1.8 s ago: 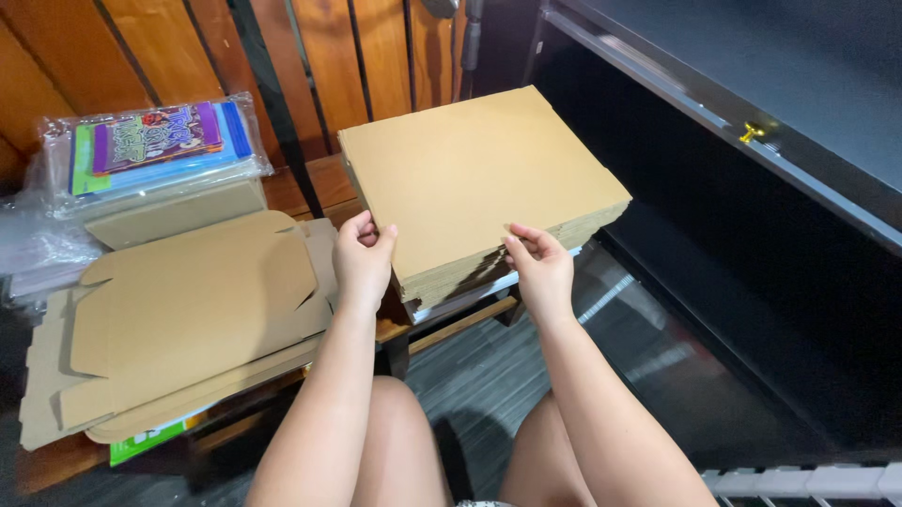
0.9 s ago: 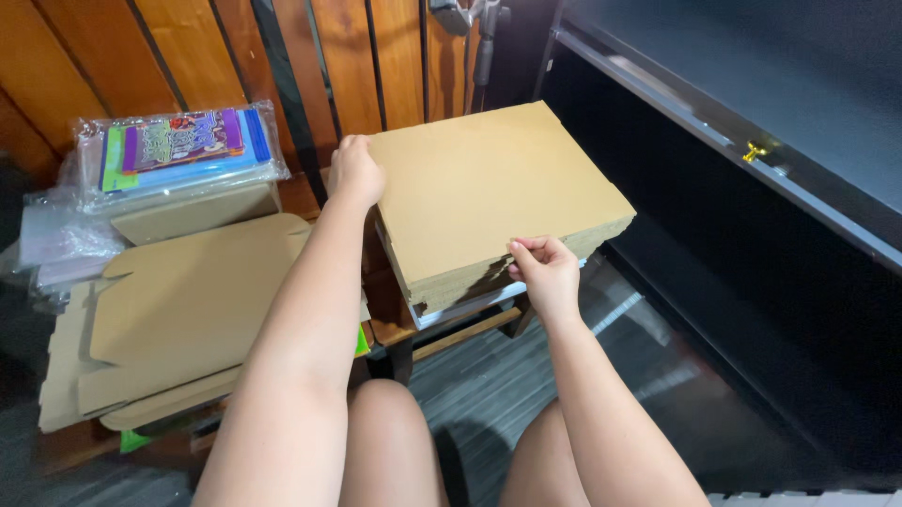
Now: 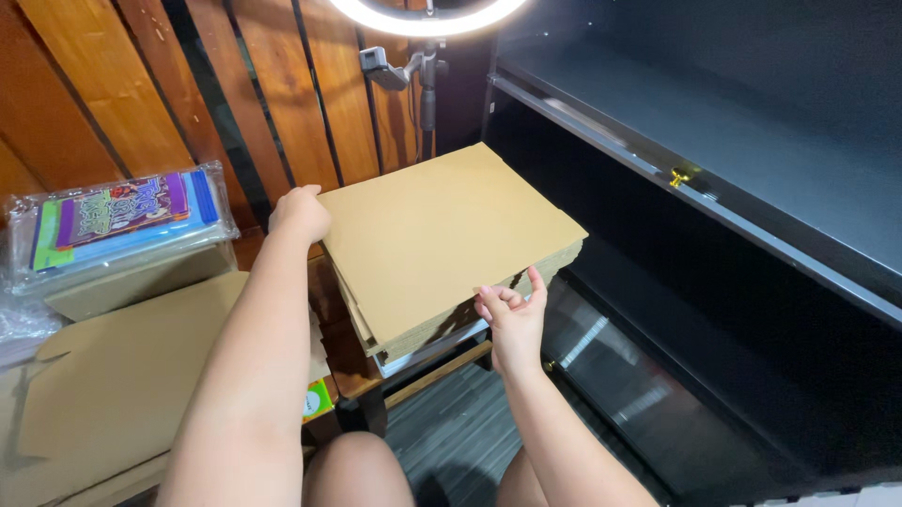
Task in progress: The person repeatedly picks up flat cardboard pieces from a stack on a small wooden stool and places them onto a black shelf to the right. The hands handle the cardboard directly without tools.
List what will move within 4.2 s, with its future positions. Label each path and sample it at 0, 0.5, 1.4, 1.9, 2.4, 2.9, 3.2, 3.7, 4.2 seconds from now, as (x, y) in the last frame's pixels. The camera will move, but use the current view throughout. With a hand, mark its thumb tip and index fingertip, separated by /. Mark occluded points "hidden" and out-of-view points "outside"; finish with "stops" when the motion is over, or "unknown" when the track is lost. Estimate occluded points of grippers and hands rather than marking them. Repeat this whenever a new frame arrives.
flat brown cardboard sheet: (444, 231) (450, 242) (474, 263) (483, 264) (477, 260) (541, 237) (633, 204) (795, 191) (889, 192)
left hand: (311, 218)/(316, 193) (328, 244)/(323, 241) (348, 314)/(342, 293) (363, 336)/(353, 302) (360, 339)/(356, 303) (428, 371)/(382, 303) (498, 293)/(460, 237) (616, 223)/(592, 179) (704, 206)/(675, 171)
right hand: (482, 287)/(532, 274) (523, 279)/(533, 274) (601, 360)/(598, 310) (588, 367)/(593, 328) (591, 350)/(588, 309) (679, 367)/(685, 315) (748, 344)/(766, 302) (847, 329)/(887, 305) outside

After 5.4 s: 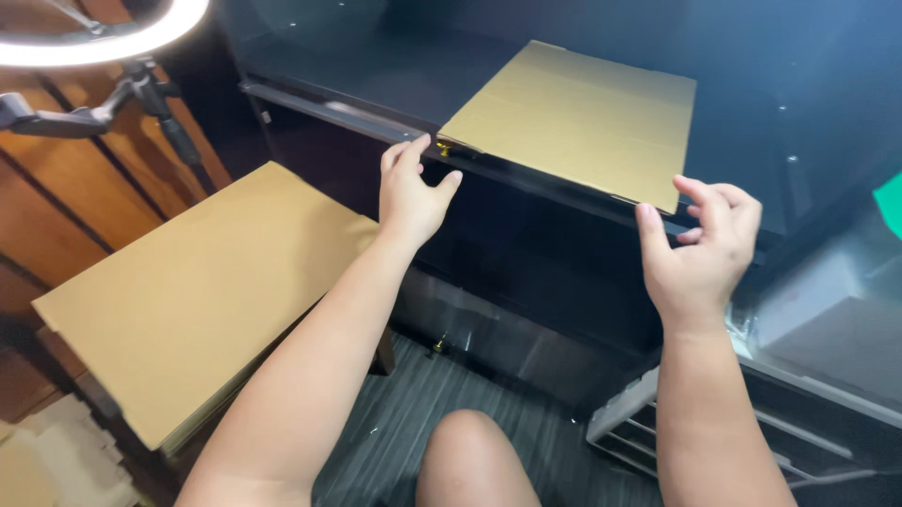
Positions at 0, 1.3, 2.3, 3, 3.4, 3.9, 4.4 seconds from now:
left hand: (455, 174)/(427, 139) (144, 396)/(114, 386) (137, 389)/(140, 390) (130, 362)/(99, 366) (107, 391)/(86, 376) (195, 437)/(118, 389) (172, 412)/(104, 372)
right hand: (649, 207)/(676, 180) (298, 353)/(296, 315) (285, 358)/(298, 308) (342, 334)/(360, 293) (360, 297)/(367, 274) (381, 355)/(377, 281) (363, 336)/(373, 272)

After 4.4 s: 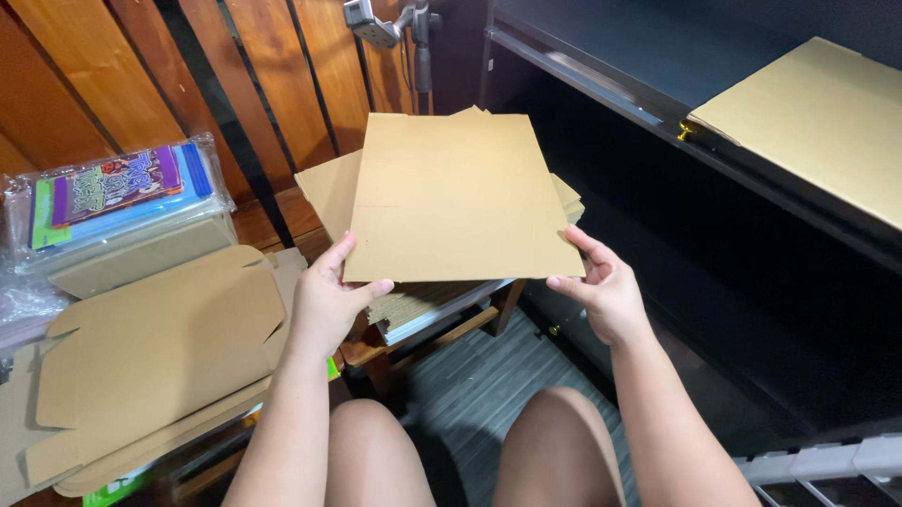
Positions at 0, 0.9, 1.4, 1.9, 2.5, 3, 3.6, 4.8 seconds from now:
flat brown cardboard sheet: (457, 193) (670, 109) (846, 127) (883, 138) (900, 130) (897, 128) (872, 128) (872, 128)
left hand: (389, 286)/(349, 239) (526, 212)/(485, 142) (664, 161)/(645, 104) (707, 142)/(687, 103) (719, 136)/(699, 108) (717, 131)/(701, 107) (478, 214)/(467, 192) (418, 221)/(418, 220)
right hand: (546, 285)/(569, 232) (793, 281)/(844, 230) outside outside outside outside (789, 246)/(808, 239) (440, 231)/(453, 237)

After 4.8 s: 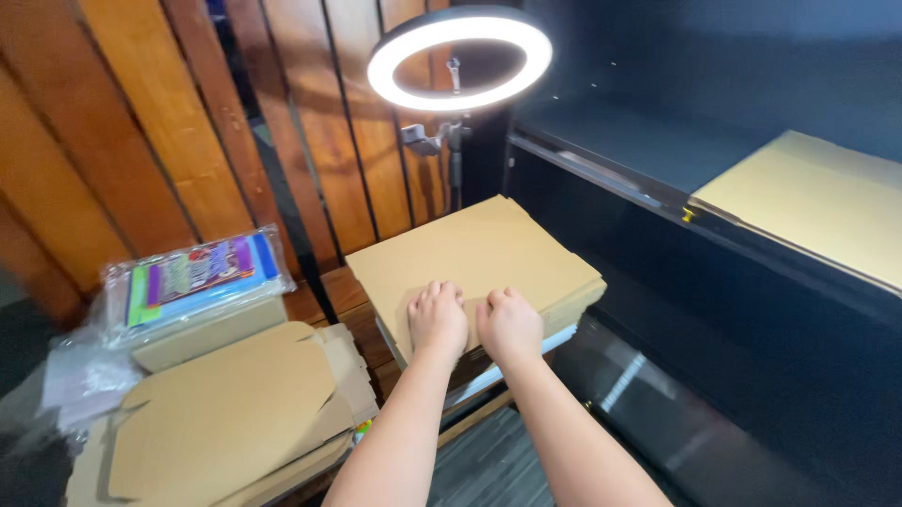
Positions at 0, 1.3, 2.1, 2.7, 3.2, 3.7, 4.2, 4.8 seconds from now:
flat brown cardboard sheet: (472, 265) (472, 278) (467, 283) (495, 293) (510, 297) (514, 291) (536, 257) (700, 203)
left hand: (460, 297)/(459, 296) (386, 280)/(363, 266) (367, 291)/(352, 286) (385, 328)/(354, 314) (413, 342)/(381, 319) (421, 338)/(395, 319) (414, 318)/(394, 294) (575, 245)/(535, 210)
right hand: (481, 306)/(491, 311) (450, 354)/(461, 347) (482, 351)/(499, 336) (559, 342)/(572, 329) (552, 408)/(593, 327) (582, 362)/(599, 326) (623, 343)/(639, 300) (795, 307)/(817, 274)

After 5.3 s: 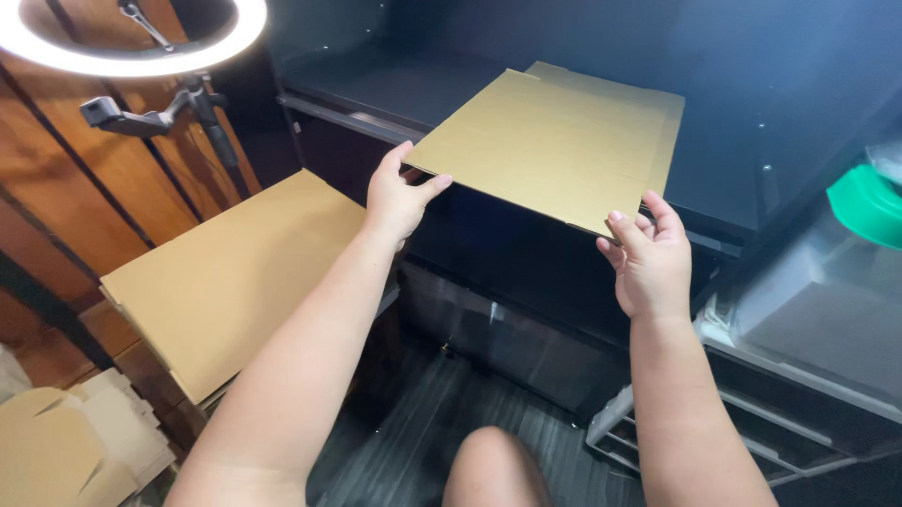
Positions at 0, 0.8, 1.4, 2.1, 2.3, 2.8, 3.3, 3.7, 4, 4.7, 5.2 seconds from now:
flat brown cardboard sheet: (547, 148) (596, 125) (601, 121) (596, 126) (494, 168) stops
flat brown cardboard sheet: (233, 277) (233, 277) (233, 277) (233, 277) (233, 277) (233, 277) (233, 277) (244, 277) (238, 276) (259, 282) (266, 291)
left hand: (452, 177)/(406, 146) (485, 154)/(450, 133) (493, 156)/(460, 132) (483, 173)/(455, 147) (458, 229)/(442, 208) (189, 363)/(172, 354) (195, 371)/(169, 363) (187, 365)/(169, 363) (175, 357)/(167, 359) (257, 354)/(248, 353) (185, 354)/(167, 354)
right hand: (615, 216)/(646, 196) (621, 205)/(645, 191) (631, 199)/(655, 187) (634, 200)/(654, 189) (628, 209)/(651, 193) (415, 292)/(417, 286) (317, 330)/(323, 306) (311, 328)/(319, 308) (312, 332)/(318, 308) (308, 351)/(348, 315) (356, 348)/(368, 307)

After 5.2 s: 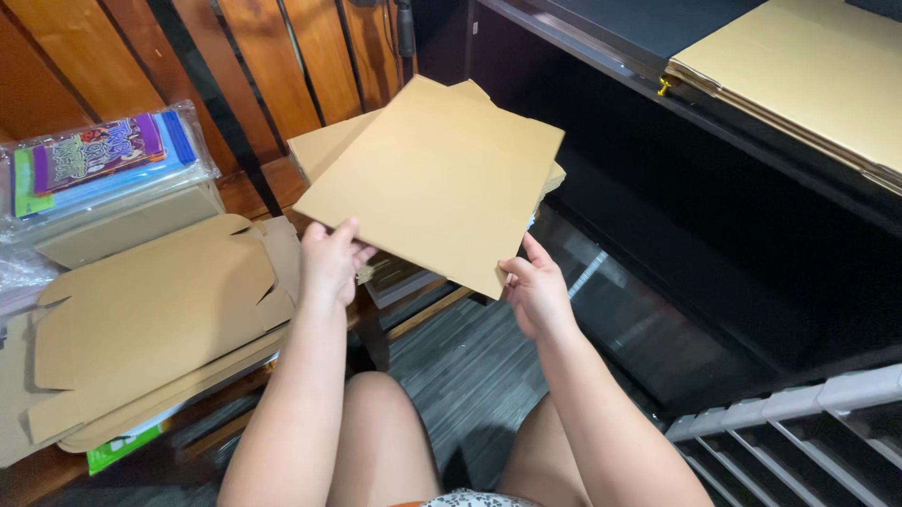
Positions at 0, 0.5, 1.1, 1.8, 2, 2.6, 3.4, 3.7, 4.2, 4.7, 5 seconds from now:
flat brown cardboard sheet: (440, 179) (447, 182) (448, 182) (459, 166) (478, 142) (637, 72) (841, 97) (863, 89) (890, 64) (896, 60) (900, 61)
left hand: (353, 218)/(336, 215) (343, 242)/(325, 228) (357, 261)/(331, 227) (353, 251)/(325, 211) (347, 240)/(319, 195) (474, 151)/(446, 108) (669, 128)/(644, 76) (677, 119)/(660, 60) (706, 88)/(675, 57) (721, 83)/(691, 52) (720, 86)/(693, 54)
right hand: (498, 259)/(515, 225) (536, 249)/(547, 231) (525, 293)/(548, 233) (547, 271)/(572, 218) (585, 260)/(611, 201) (741, 218)/(782, 161) (872, 247)/outside (867, 227)/outside outside outside outside

